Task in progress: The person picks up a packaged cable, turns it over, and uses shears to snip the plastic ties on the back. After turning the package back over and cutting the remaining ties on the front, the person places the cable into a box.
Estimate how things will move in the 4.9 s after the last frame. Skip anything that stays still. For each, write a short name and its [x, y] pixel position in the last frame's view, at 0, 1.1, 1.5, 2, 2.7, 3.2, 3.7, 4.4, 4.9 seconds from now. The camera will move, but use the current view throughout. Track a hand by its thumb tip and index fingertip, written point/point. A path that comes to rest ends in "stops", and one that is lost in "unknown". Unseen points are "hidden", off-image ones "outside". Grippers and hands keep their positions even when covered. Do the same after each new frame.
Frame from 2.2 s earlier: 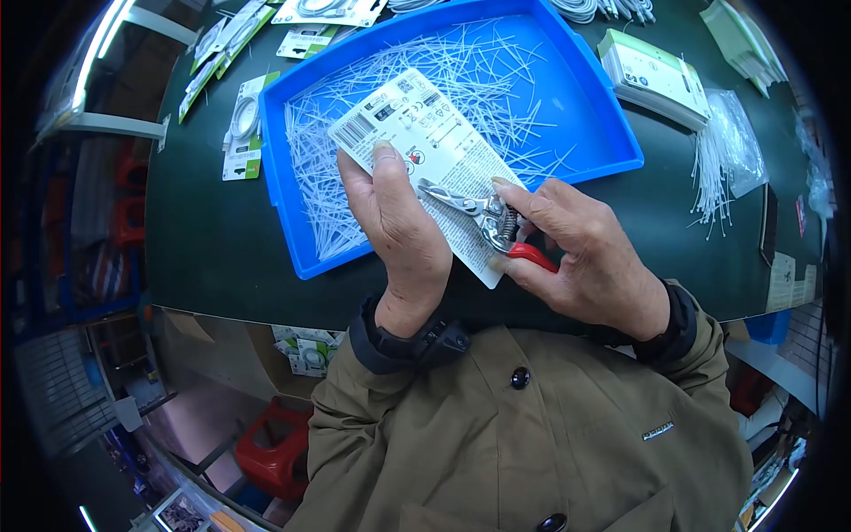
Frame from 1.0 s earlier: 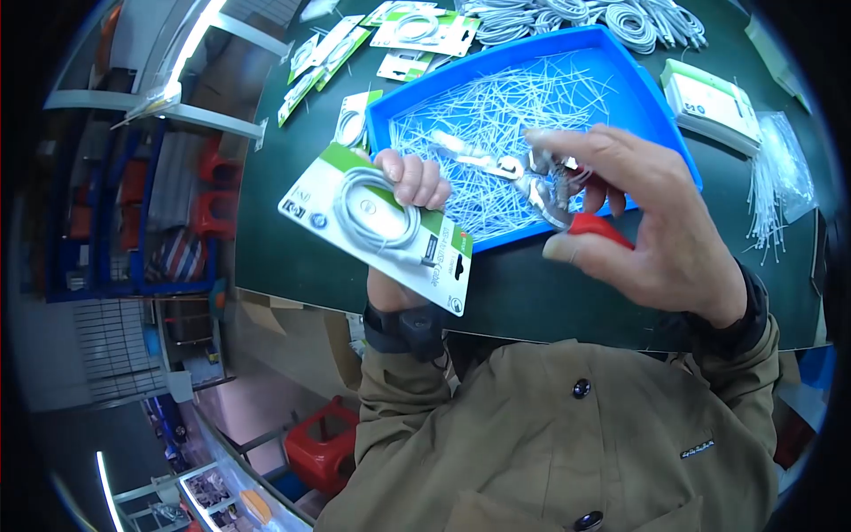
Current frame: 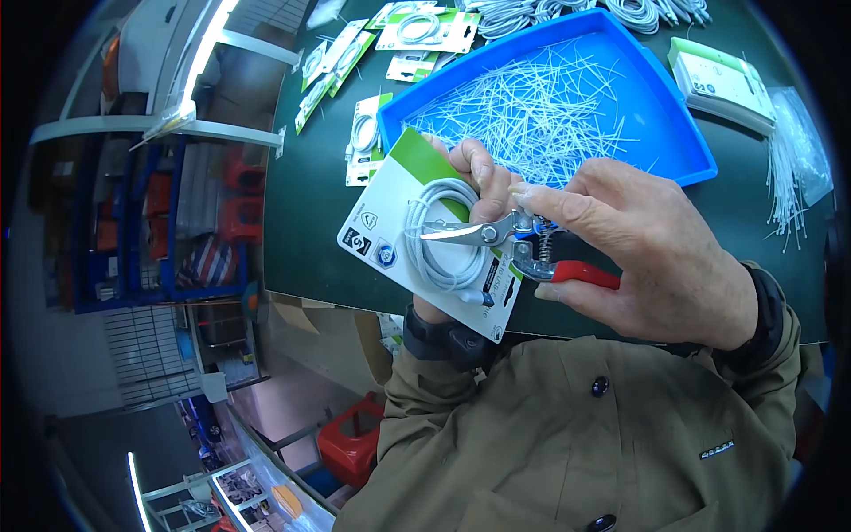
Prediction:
red-handled shears: [524, 239] [587, 155] [591, 145] [691, 54] [629, 52] [617, 77] [595, 89] [544, 186] [574, 185]
white cable on green-and-white card: [433, 235] [498, 232] [543, 218] [526, 228] [376, 362] hidden hidden hidden hidden
white cable on green-and-white card: [366, 137] [366, 137] [366, 137] [366, 137] [366, 137] [366, 137] [356, 157] [432, 217] [514, 223]
left hand: [423, 154]/[479, 179] [501, 173]/[528, 178] [484, 123]/[554, 154] [467, 133]/[528, 161] [325, 364]/[345, 352] [347, 202]/[328, 185] [376, 161]/[353, 148] [374, 201]/[393, 173] [475, 193]/[494, 163]
right hand: [566, 287]/[524, 197] [592, 212]/[588, 120] [565, 210]/[575, 152] [646, 160]/[630, 102] [604, 80]/[604, 64] [601, 104]/[588, 77] [592, 129]/[597, 111] [567, 238]/[538, 152] [602, 232]/[578, 148]

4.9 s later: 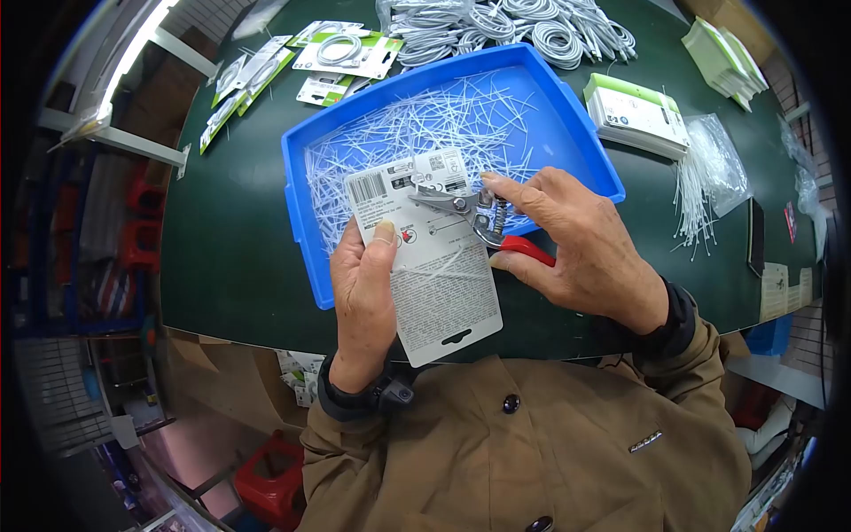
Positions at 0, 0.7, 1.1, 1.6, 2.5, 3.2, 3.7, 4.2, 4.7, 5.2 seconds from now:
red-handled shears: [484, 215] [507, 214] [521, 231] [517, 228] [505, 241] [504, 241] [545, 180] [417, 231] [420, 258] [473, 249]
white cable on green-and-white card: [423, 255] [458, 250] [426, 226] [438, 221] [448, 205] [458, 202] [413, 173] [295, 263] [321, 263] [355, 268]
left hand: [383, 225]/[403, 194] [423, 200]/[438, 179] [376, 192]/[390, 165] [391, 191]/[398, 167] [407, 174]/[419, 152] [414, 175]/[423, 152] [382, 175]/[370, 150] [280, 192]/[306, 210] [313, 177]/[354, 210] [323, 164]/[368, 221]
right hand: [511, 260]/[491, 179] [522, 250]/[513, 193] [540, 267]/[526, 203] [537, 262]/[524, 199] [523, 278]/[514, 219] [518, 278]/[512, 220] [554, 235]/[548, 152] [454, 284]/[421, 194] [468, 301]/[435, 218] [525, 278]/[485, 210]

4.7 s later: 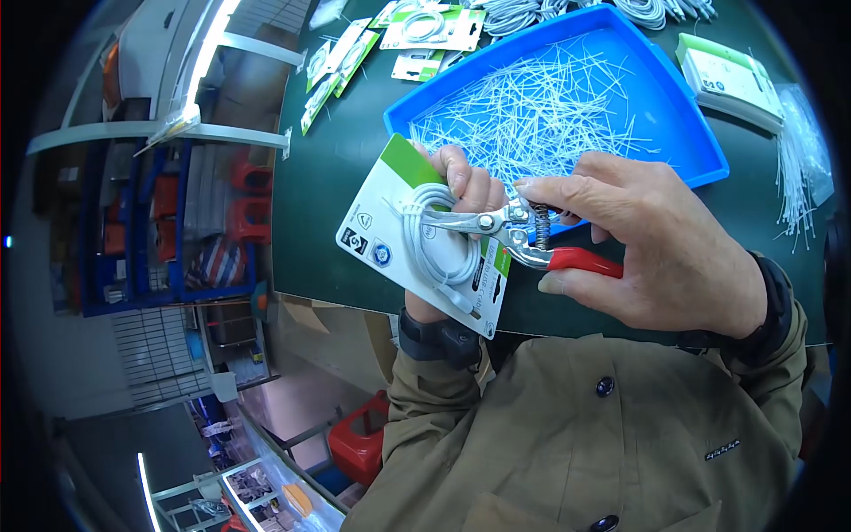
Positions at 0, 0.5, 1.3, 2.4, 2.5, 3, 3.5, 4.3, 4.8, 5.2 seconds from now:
red-handled shears: [521, 231] [573, 224] [591, 134] [673, 42] [675, 35] [651, 62] [650, 34] [658, 28] [637, 47] [568, 181]
white cable on green-and-white card: [425, 235] [459, 240] [558, 238] [358, 305] [344, 338] [424, 349] hidden hidden hidden hidden
white cable on green-and-white card: [432, 28] [432, 28] [432, 28] [432, 28] [432, 28] [432, 28] [432, 28] [402, 55] [282, 157] [441, 196]
left hand: [413, 154]/[456, 184] [421, 141]/[471, 194] [589, 157]/[583, 139] [310, 318]/[319, 296] [311, 353]/[314, 336] [420, 377]/[420, 377] [306, 281]/[302, 271] [382, 84]/[385, 46] [262, 163]/[272, 149] [391, 204]/[405, 173]
right hand: [568, 277]/[534, 192] [625, 257]/[582, 184] [580, 179]/[582, 125] [657, 51]/[643, 16] [702, 48]/[687, 11] [617, 71]/[625, 49] [631, 63]/[629, 26] [644, 54]/[648, 16] [613, 80]/[599, 24] [595, 228]/[556, 133]

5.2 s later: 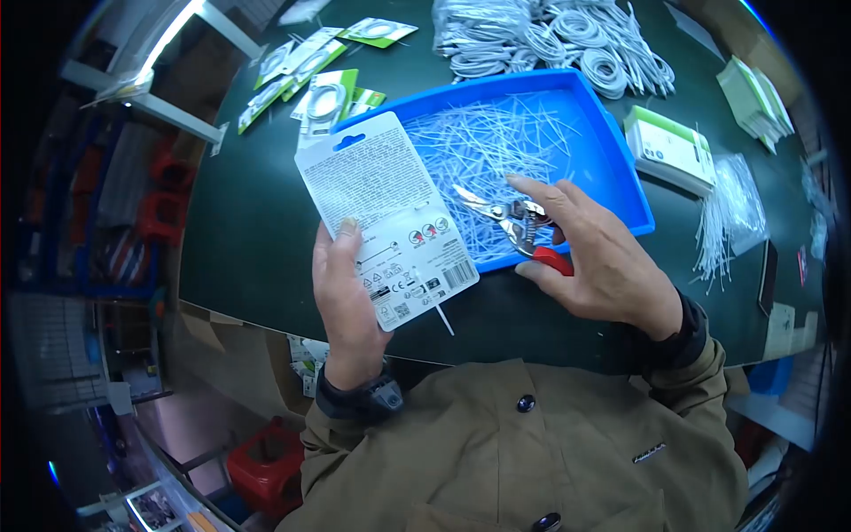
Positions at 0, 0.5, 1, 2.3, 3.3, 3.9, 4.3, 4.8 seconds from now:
red-handled shears: [520, 223] [555, 226] [556, 223] [541, 239] [541, 249] [542, 247] [540, 247] [566, 228]
white cable on green-and-white card: [387, 221] [467, 200] [481, 189] [491, 187] [442, 182] [448, 183] [450, 183] [377, 166]
left hand: [344, 222]/[359, 192] [440, 195]/[446, 165] [472, 189]/[468, 156] [472, 183]/[473, 160] [401, 179]/[420, 154] [409, 181]/[426, 157] [419, 178]/[433, 159] [362, 170]/[351, 147]
right hand: [537, 268]/[519, 179] [564, 263]/[567, 200] [566, 258]/[579, 196] [548, 274]/[553, 215] [554, 282]/[555, 224] [554, 280]/[554, 221] [551, 279]/[557, 231] [565, 267]/[583, 209]

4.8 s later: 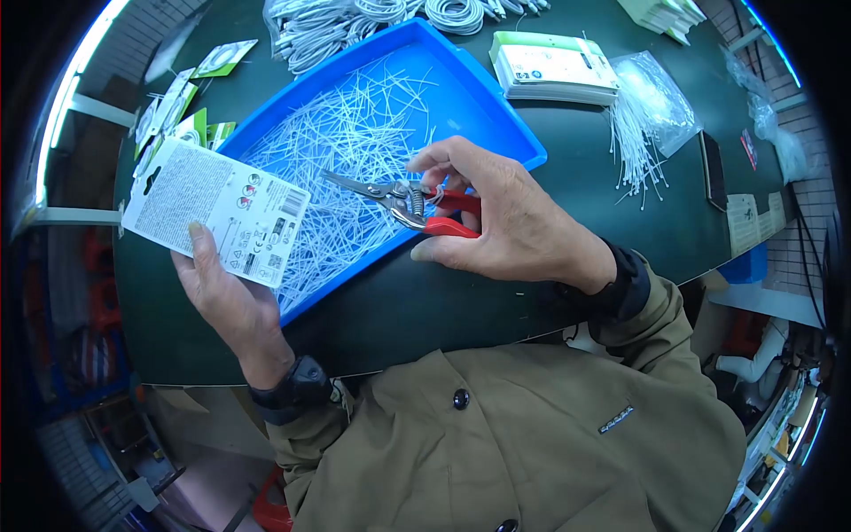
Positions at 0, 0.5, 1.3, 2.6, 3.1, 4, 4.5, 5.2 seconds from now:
red-handled shears: [406, 203] [415, 162] [367, 203] [376, 250] [376, 251] [480, 113] [477, 100] [468, 110]
white cable on green-and-white card: [217, 211] [244, 204] [201, 239] [222, 300] [290, 292] [200, 344] [265, 428] hidden
left hand: [194, 228]/[189, 204] [218, 217]/[221, 193] [164, 236]/[195, 227] [187, 223]/[239, 267] [273, 217]/[299, 255] [173, 366]/[181, 332] [252, 437]/[270, 442] [145, 287]/[141, 279]
right hand: [420, 248]/[423, 172] [422, 199]/[428, 197] [382, 258]/[372, 178] [411, 263]/[372, 223] [371, 288]/[368, 246] [453, 126]/[459, 101] [453, 121]/[453, 96] [444, 134]/[443, 101]

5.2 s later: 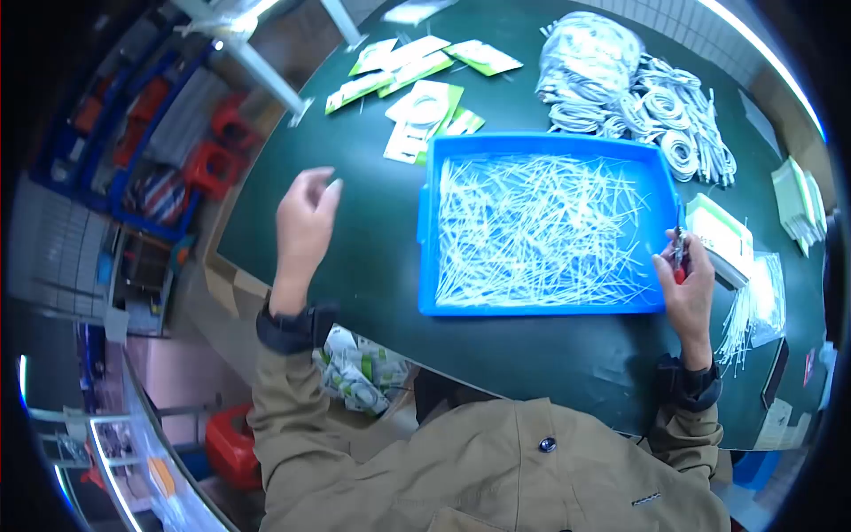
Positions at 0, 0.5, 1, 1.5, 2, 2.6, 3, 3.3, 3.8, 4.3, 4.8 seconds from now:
red-handled shears: [679, 253] [675, 254] [677, 255] [618, 293] [611, 297] [618, 303] [627, 316] [618, 315] [605, 321] [595, 319] [616, 312]
white cable on green-and-white card: [423, 118] [413, 104] [342, 107] [521, 286] [560, 316] [578, 320] [562, 291] [570, 294] [567, 286] [569, 281] [569, 270]
left hand: [334, 187]/[329, 178] [435, 125]/[412, 96] [327, 85]/[318, 83] [497, 238]/[514, 222] [549, 267]/[559, 250] [576, 267]/[586, 259] [546, 239]/[556, 231] [555, 247]/[564, 235] [555, 241]/[565, 230] [556, 242]/[563, 225] [565, 246]/[560, 220]
right hand: [658, 258]/[668, 236] [658, 265]/[674, 240] [653, 269]/[670, 222] [614, 335]/[632, 266] [612, 332]/[627, 275] [616, 336]/[633, 288] [625, 349]/[640, 300] [621, 347]/[635, 292] [606, 355]/[620, 299] [595, 352]/[608, 306] [614, 344]/[629, 293]

